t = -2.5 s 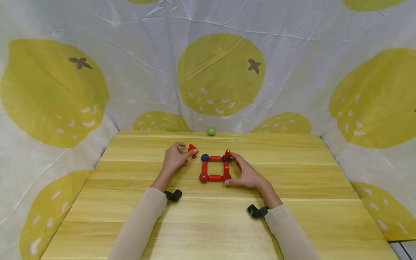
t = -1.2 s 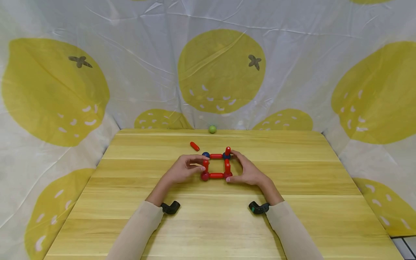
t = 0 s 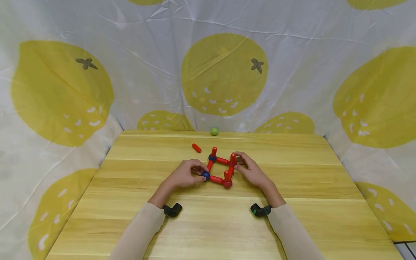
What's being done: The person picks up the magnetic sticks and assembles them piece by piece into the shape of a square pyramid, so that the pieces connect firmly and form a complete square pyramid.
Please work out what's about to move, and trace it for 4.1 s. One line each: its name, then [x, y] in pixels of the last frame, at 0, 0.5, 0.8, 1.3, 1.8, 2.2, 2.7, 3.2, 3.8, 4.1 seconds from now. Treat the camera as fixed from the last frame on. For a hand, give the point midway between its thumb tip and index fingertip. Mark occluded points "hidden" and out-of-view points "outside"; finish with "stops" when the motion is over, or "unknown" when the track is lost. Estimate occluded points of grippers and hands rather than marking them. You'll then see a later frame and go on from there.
red magnetic stick: [226, 176] [233, 167] [232, 164] [232, 164] [231, 162] stops
red magnetic stick: [196, 148] [196, 148] [196, 148] [196, 148] [194, 148] [195, 152] [208, 162] [211, 163] [213, 163] [215, 161]
left hand: [203, 176] [203, 168] [192, 147] [193, 146] [191, 147] [192, 148] [204, 160] [206, 162] [208, 163] [210, 163]

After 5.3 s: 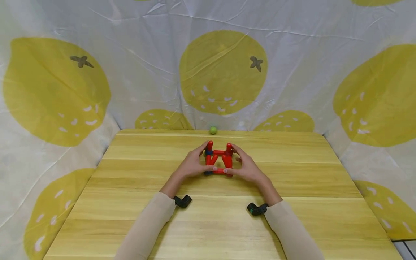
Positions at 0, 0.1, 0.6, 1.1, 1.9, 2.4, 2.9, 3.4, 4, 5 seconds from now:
green magnetic ball: [213, 130] [213, 130] [213, 130] [213, 130] [213, 130] [212, 132] [207, 137] [208, 142] [216, 151] [216, 154]
left hand: [209, 154] [209, 154] [211, 158] [211, 158] [209, 133] [210, 135] [207, 137] [206, 143] [214, 152] [214, 155]

